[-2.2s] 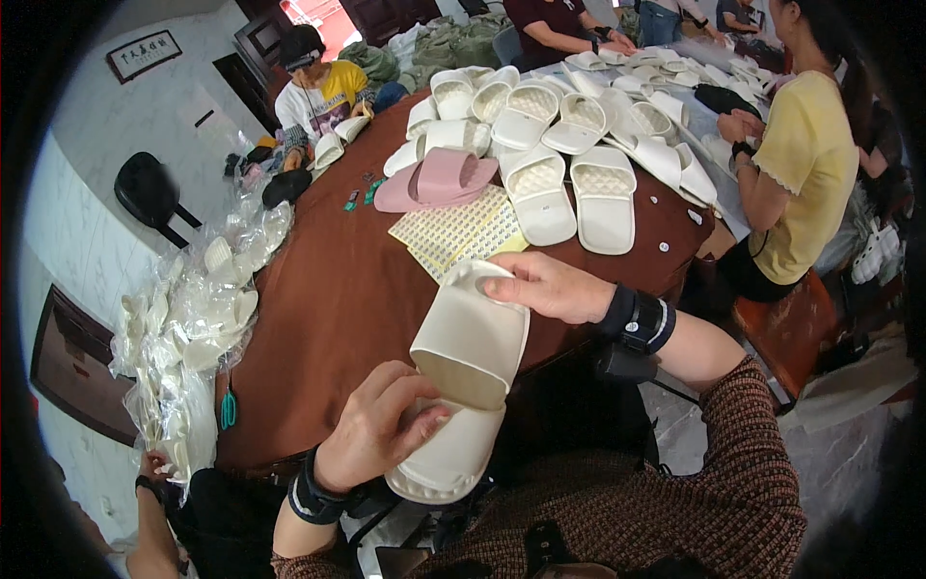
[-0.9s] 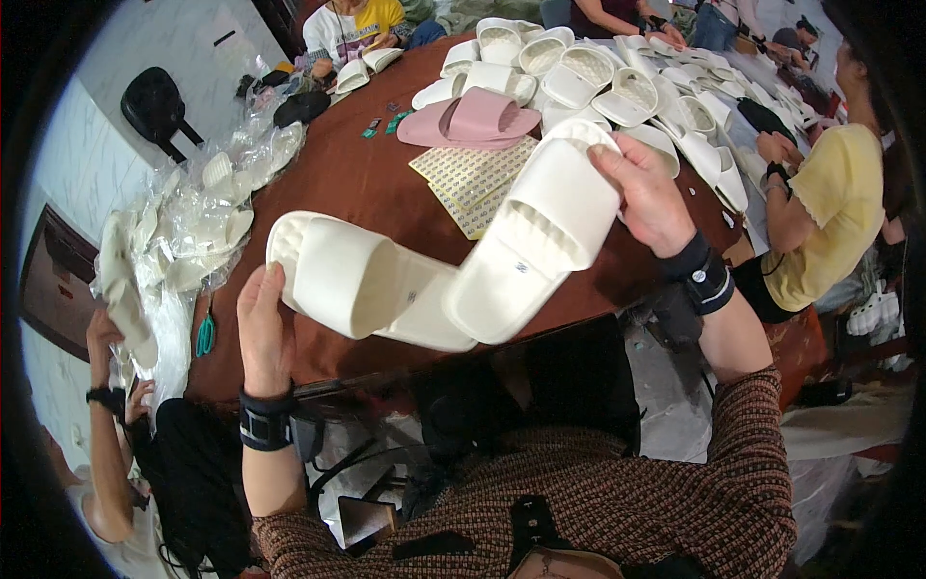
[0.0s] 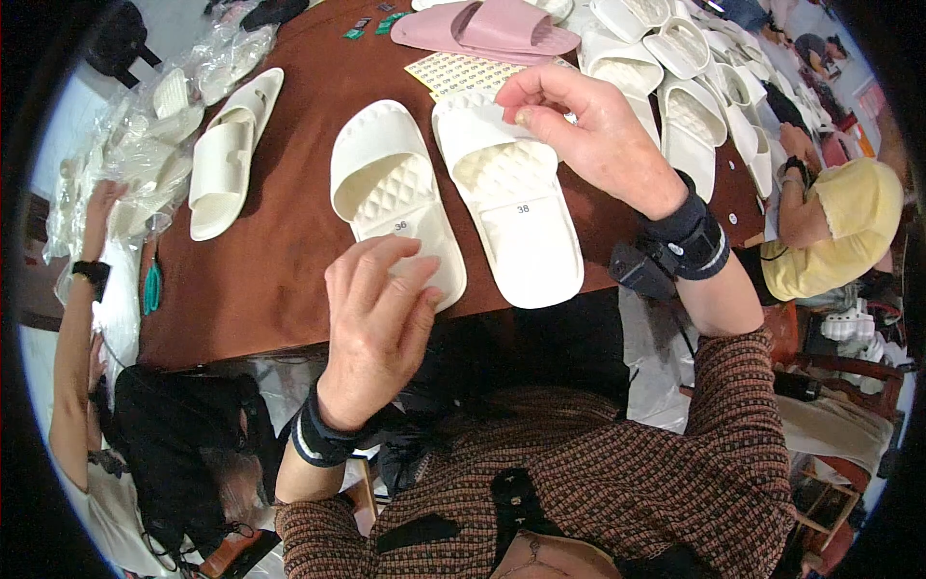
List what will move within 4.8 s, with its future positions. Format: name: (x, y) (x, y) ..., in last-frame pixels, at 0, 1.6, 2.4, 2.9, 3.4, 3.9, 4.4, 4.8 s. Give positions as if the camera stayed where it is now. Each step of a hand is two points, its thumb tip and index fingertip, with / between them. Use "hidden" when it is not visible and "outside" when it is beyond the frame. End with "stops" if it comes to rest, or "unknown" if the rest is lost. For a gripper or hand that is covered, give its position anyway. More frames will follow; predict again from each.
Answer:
right hand: (524, 116)/(504, 104) (530, 194)/(510, 165) (546, 191)/(531, 172) (535, 192)/(516, 169) (557, 210)/(539, 190) (558, 205)/(543, 183) (579, 243)/(559, 223) (580, 247)/(560, 232)

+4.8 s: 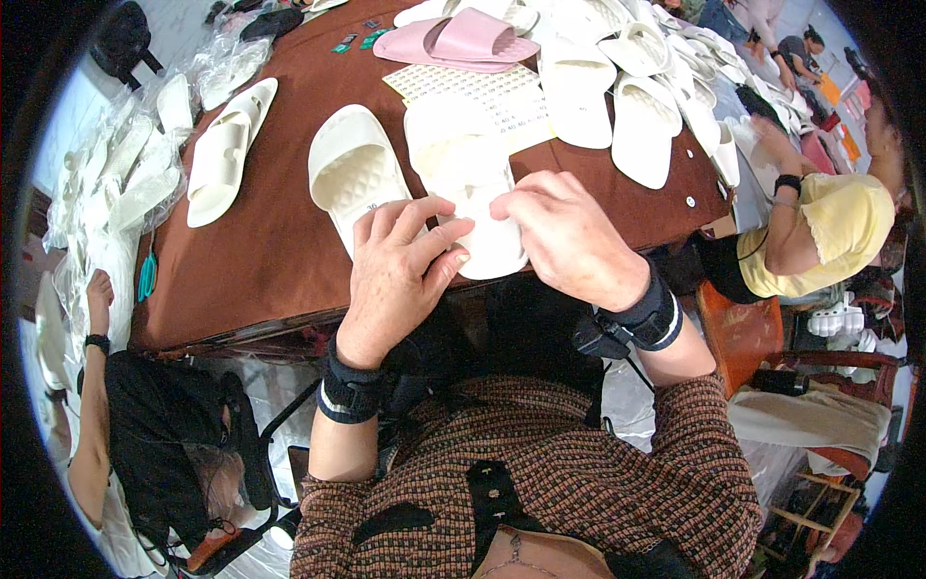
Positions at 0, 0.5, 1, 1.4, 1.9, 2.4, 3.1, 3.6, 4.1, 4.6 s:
white quilted slipper, size 38: (463, 181) (463, 181) (463, 181) (463, 181) (463, 181) (466, 182) (507, 182) (544, 178) (510, 177) (472, 209)
white quilted slipper, size 38: (360, 184) (360, 184) (360, 184) (360, 184) (360, 184) (360, 184) (360, 184) (373, 208) (380, 222) (346, 240)
right hand: (526, 224)/(504, 208) (529, 223)/(509, 216) (536, 214)/(515, 210) (539, 217)/(522, 217) (542, 169)/(528, 172) (456, 135)/(444, 102) (525, 153)/(517, 92) (599, 144)/(603, 87) (578, 156)/(583, 108) (547, 208)/(515, 168)

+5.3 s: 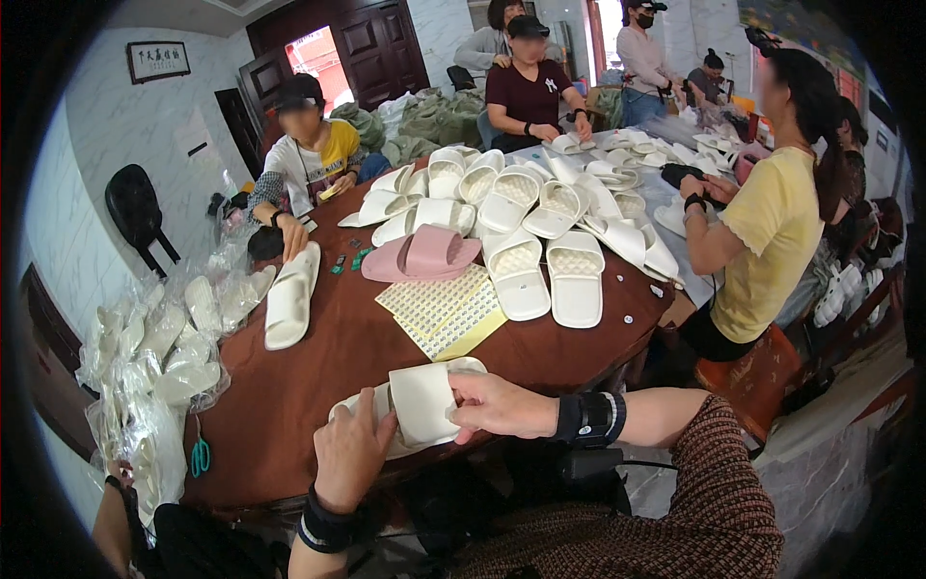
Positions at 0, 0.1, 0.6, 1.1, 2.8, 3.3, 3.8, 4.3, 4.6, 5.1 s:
white quilted slipper, size 38: (422, 405) (423, 405) (427, 407) (439, 401) (564, 210) (554, 218) stops
white quilted slipper, size 38: (369, 413) (369, 412) (377, 413) (385, 408) (516, 200) (511, 213) stops
left hand: (393, 418)/(368, 393) (392, 419)/(368, 394) (394, 427)/(376, 407) (386, 428)/(375, 406) outside outside outside outside outside outside
right hand: (451, 416)/(427, 396) (452, 416)/(428, 397) (463, 416)/(435, 397) (473, 398)/(451, 390) (569, 249)/(570, 230) (531, 329)/(524, 308) (535, 330)/(527, 312) (536, 332)/(528, 322) stops

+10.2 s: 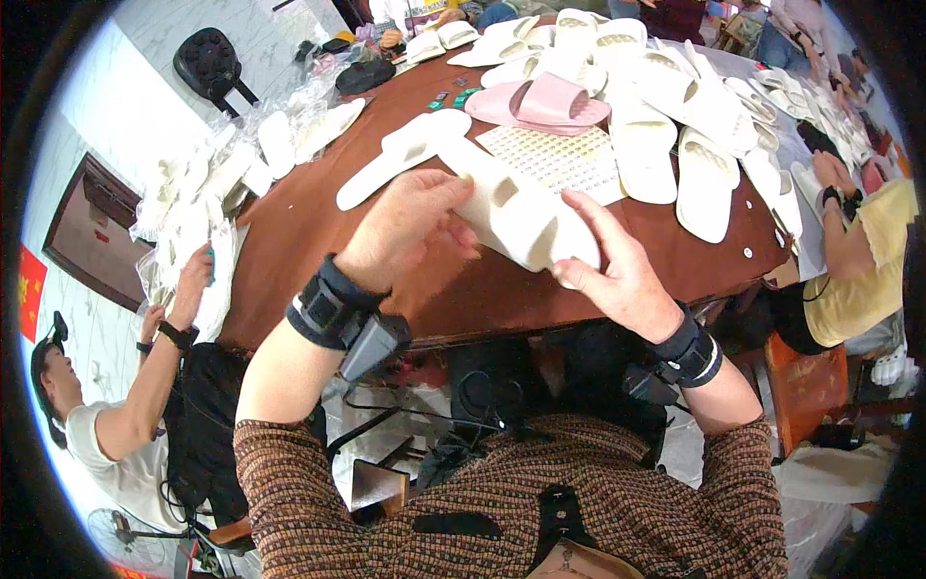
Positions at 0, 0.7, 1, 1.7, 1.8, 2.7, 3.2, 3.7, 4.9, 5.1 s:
white ribbed slipper, size 41: (518, 210) (542, 216) (524, 221) (519, 226) (507, 222) (522, 254) stops
white slipper with side cutout: (402, 156) (401, 156) (407, 156) (395, 231) (406, 246) (441, 251) stops
left hand: (468, 182)/(476, 200) (365, 170)/(357, 167) (381, 201)/(371, 170) (388, 293)/(363, 258) (407, 314)/(379, 275) (438, 287)/(430, 273) (444, 256)/(439, 253) (444, 253)/(436, 251) (434, 268)/(429, 265) (435, 267)/(431, 263)
right hand: (561, 271)/(570, 196) (632, 171)/(618, 151) (607, 164)/(591, 155) (524, 130)/(508, 120) (500, 122)/(491, 109) (468, 230)/(461, 220) (481, 228)/(471, 226) stops

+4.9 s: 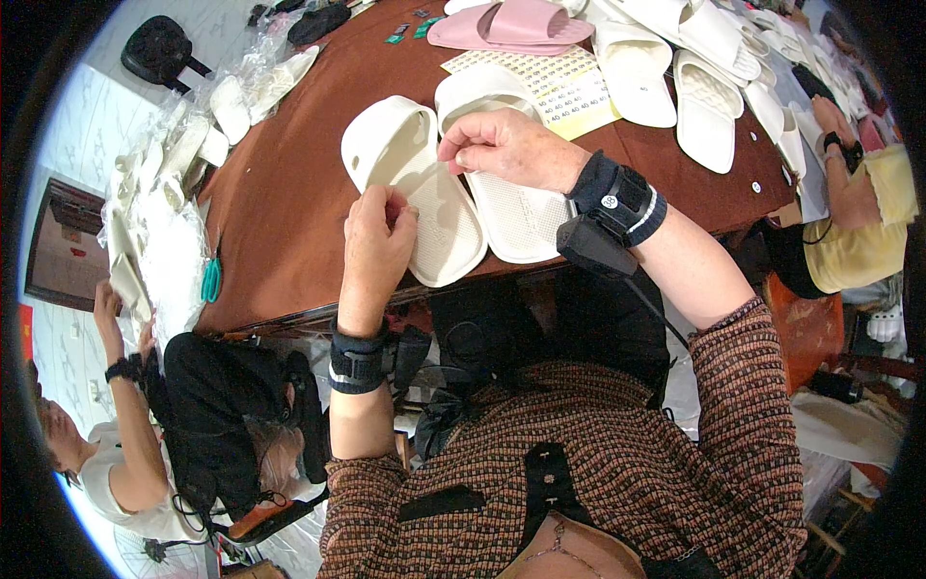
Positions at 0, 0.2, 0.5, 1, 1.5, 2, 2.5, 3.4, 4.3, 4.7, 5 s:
left hand: (406, 210)/(400, 206) (408, 209)/(403, 204) (404, 210)/(401, 203) (406, 238)/(414, 214) (392, 241)/(407, 216) (404, 237)/(418, 214) (410, 237)/(420, 217) (406, 238)/(413, 219) (374, 213)/(366, 188) (389, 200)/(383, 186) (385, 208)/(374, 196)
right hand: (458, 159)/(444, 158) (458, 158)/(444, 157) (458, 159)/(444, 158) (457, 159)/(444, 158) (459, 158)/(447, 158) (459, 156)/(445, 156) (457, 158)/(444, 157) (448, 165)/(441, 159) (456, 154)/(443, 160) (499, 75)/(484, 66) (509, 78)/(499, 63)

